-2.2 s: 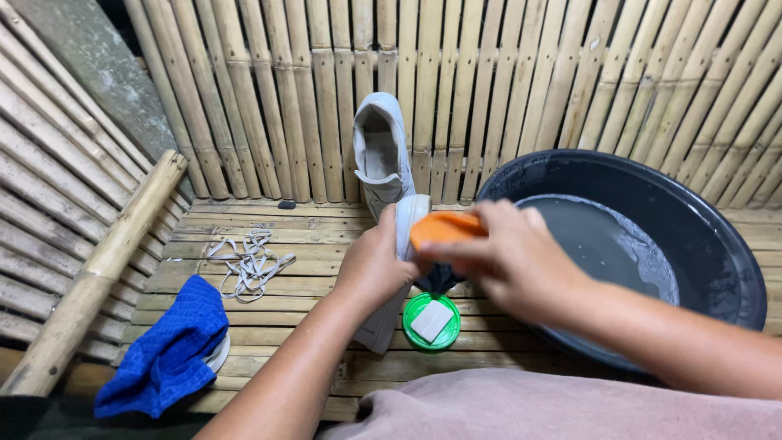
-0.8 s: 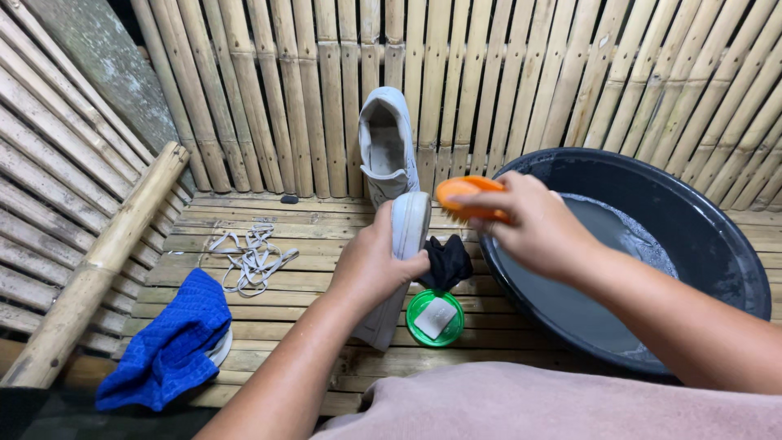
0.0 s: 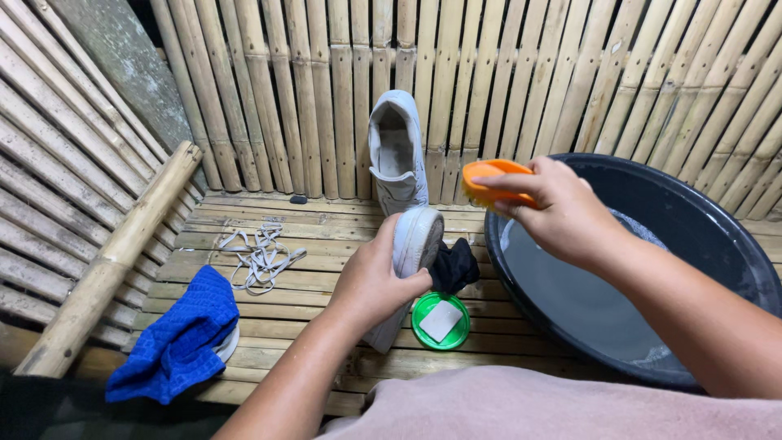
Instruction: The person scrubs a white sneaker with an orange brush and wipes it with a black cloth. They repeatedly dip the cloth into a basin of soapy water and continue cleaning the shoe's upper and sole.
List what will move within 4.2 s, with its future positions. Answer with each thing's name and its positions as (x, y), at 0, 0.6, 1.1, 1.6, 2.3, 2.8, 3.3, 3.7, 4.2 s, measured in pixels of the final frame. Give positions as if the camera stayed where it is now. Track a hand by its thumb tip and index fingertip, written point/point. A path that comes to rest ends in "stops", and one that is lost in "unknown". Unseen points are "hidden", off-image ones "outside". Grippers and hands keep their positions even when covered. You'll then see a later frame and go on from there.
white sneaker: (409, 259) (425, 248) (423, 254) (426, 273) (430, 263) (422, 267) (424, 261) (417, 261) (413, 260)
orange scrub brush: (506, 183) (475, 212) (475, 242) (468, 235) (489, 203) (482, 232) (513, 189) (506, 182) (479, 216)
left hand: (425, 275)/(406, 216) (443, 267)/(419, 210) (446, 277)/(418, 216) (451, 289)/(427, 224) (447, 288)/(425, 222) (445, 283)/(422, 219) (442, 280)/(415, 218) (436, 277)/(408, 217) (432, 285)/(410, 218)
right hand: (496, 213)/(472, 190) (470, 246)/(446, 210) (477, 281)/(449, 240) (481, 272)/(449, 264) (496, 241)/(459, 242) (482, 261)/(446, 260) (487, 219)/(461, 210) (478, 209)/(456, 202) (477, 257)/(451, 242)

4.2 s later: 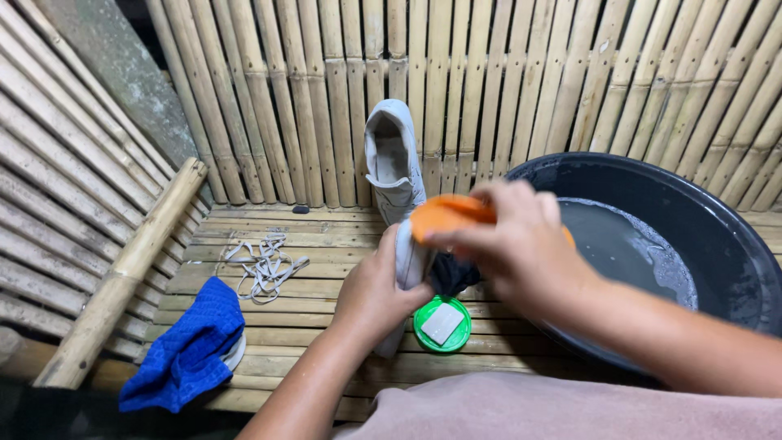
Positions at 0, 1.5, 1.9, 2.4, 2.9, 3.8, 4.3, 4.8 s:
white sneaker: (409, 263) (420, 240) (411, 241) (395, 236) (404, 233) (403, 246) (402, 253) (414, 259)
orange scrub brush: (470, 218) (450, 274) (440, 281) (430, 258) (428, 273) (442, 283) (448, 283) (464, 248)
left hand: (429, 286)/(405, 222) (436, 267)/(402, 206) (427, 273)/(390, 207) (425, 271)/(383, 208) (422, 279)/(386, 213) (424, 288)/(381, 214) (430, 282)/(387, 213) (433, 290)/(407, 215)
right hand: (470, 257)/(444, 243) (450, 314)/(416, 285) (440, 323)/(406, 288) (433, 286)/(406, 261) (438, 308)/(406, 276) (446, 322)/(421, 285) (455, 315)/(419, 281) (463, 279)/(433, 245)

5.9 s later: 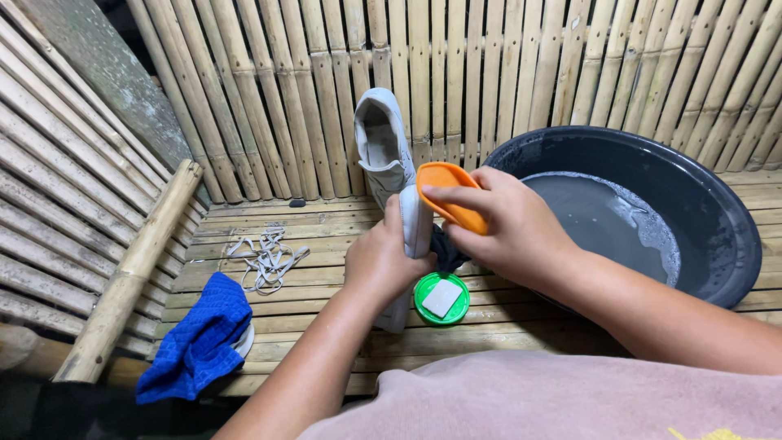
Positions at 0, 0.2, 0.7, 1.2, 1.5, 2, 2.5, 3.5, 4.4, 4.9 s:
white sneaker: (414, 238) (420, 229) (404, 229) (397, 245) (385, 246) (380, 245) (386, 243) (391, 244) (390, 250) (379, 247)
orange scrub brush: (455, 199) (454, 238) (439, 252) (447, 272) (465, 312) (475, 322) stops
black cloth: (432, 229) (432, 229) (432, 229) (432, 229) (432, 229) (415, 243) (400, 204) (394, 206) (404, 225) (453, 234)
left hand: (433, 263)/(394, 195) (447, 266)/(400, 191) (428, 258)/(378, 193) (417, 260)/(367, 199) (407, 253)/(351, 200) (404, 255)/(350, 198) (410, 251)/(354, 198) (415, 257)/(369, 198) (413, 260)/(362, 197) (402, 252)/(345, 201)
right hand: (455, 233)/(433, 198) (453, 270)/(429, 232) (448, 287)/(420, 252) (451, 294)/(434, 249) (473, 343)/(459, 291) (446, 264)/(439, 225) (418, 202)/(424, 190) (413, 231)/(381, 210) (420, 246)/(394, 241) (449, 205)/(438, 204)

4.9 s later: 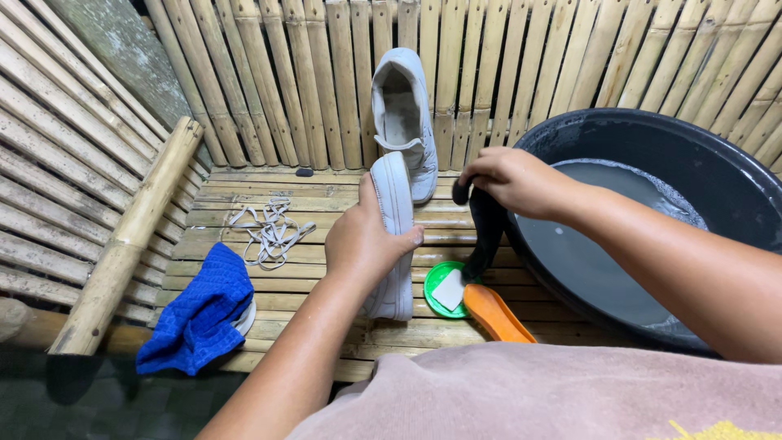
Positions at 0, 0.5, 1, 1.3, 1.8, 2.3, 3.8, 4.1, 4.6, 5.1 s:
white sneaker: (396, 226) (395, 226) (383, 240) (382, 243) (381, 245) (388, 233) (388, 232) (395, 232) (390, 235) (387, 235)
orange scrub brush: (495, 314) (495, 314) (482, 307) (476, 285) (467, 279) (468, 278) (443, 191) (460, 197) (441, 214) (437, 220)
black cloth: (485, 222) (457, 221) (458, 248) stops
left hand: (421, 234)/(363, 172) (420, 233)/(362, 171) (399, 213)/(359, 184) (389, 199)/(360, 189) (390, 210)/(365, 185) (392, 212)/(370, 179) (397, 237)/(381, 208) (400, 239)/(382, 209) (404, 239)/(389, 211) (408, 240)/(396, 216)
right hand: (477, 186)/(465, 183) (461, 188)/(451, 178) (480, 342)/(462, 282) (476, 310)/(464, 272) (469, 308)/(454, 286) (470, 304)/(455, 279) (441, 222)/(422, 182) (440, 219)/(428, 183) (428, 230)/(416, 190) (428, 235)/(413, 193)

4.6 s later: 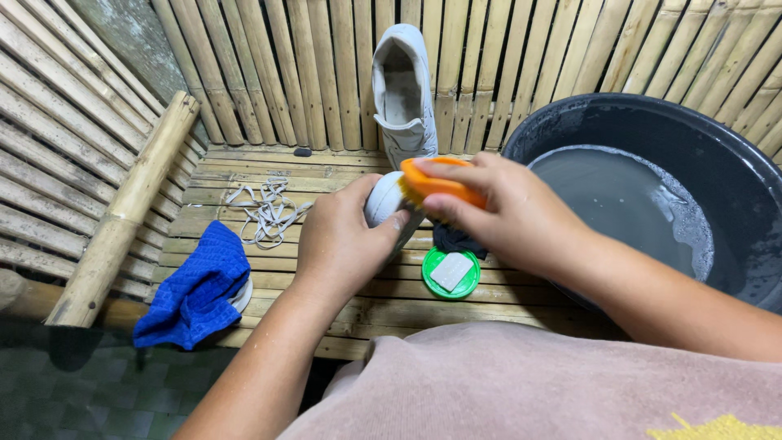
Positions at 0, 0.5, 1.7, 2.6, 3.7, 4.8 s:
white sneaker: (391, 210) (388, 211) (392, 213) (381, 218) (389, 220) (379, 224)
orange scrub brush: (447, 185) (444, 189) (466, 201) (431, 206) (432, 188) (509, 233)
left hand: (406, 215)/(390, 187) (410, 216)/(397, 192) (399, 225)/(387, 192) (399, 229)/(403, 190) (400, 228)/(387, 191) (352, 256)/(346, 213)
right hand: (431, 205)/(419, 165) (431, 210)/(416, 167) (433, 213)/(420, 176) (421, 248)/(395, 195) (421, 208)/(413, 173) (478, 195)/(465, 185)

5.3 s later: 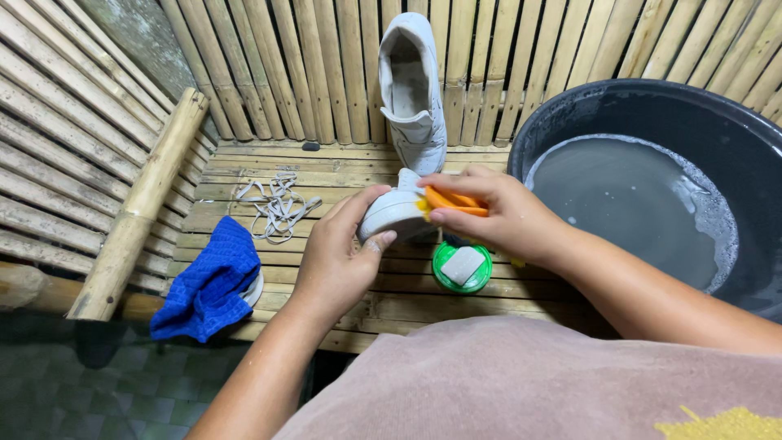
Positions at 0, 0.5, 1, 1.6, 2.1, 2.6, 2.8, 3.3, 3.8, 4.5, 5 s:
white sneaker: (397, 211) (401, 211) (382, 217) (406, 214) (393, 214) (408, 206) (404, 206) (401, 203) (422, 181) (421, 176) (415, 188)
orange scrub brush: (462, 205) (469, 203) (430, 204) (471, 203) (443, 204) (469, 195) (453, 198) (445, 196) (468, 161) (469, 151) (451, 166)
left hand: (390, 236)/(387, 187) (393, 234)/(391, 189) (390, 235)/(389, 189) (405, 241)/(402, 192) (407, 234)/(402, 189) (412, 229)/(405, 181) (416, 227)/(407, 181) (414, 220)/(406, 172) (440, 196)/(422, 154) (439, 191)/(422, 154) (438, 196)/(427, 161)
right hand: (431, 224)/(414, 185) (438, 219)/(422, 190) (426, 227)/(412, 189) (433, 208)/(423, 184) (431, 222)/(423, 192) (439, 202)/(436, 181) (438, 215)/(435, 185) (428, 213)/(425, 176) (431, 174)/(437, 140) (433, 162)/(438, 137) (433, 174)/(435, 144)

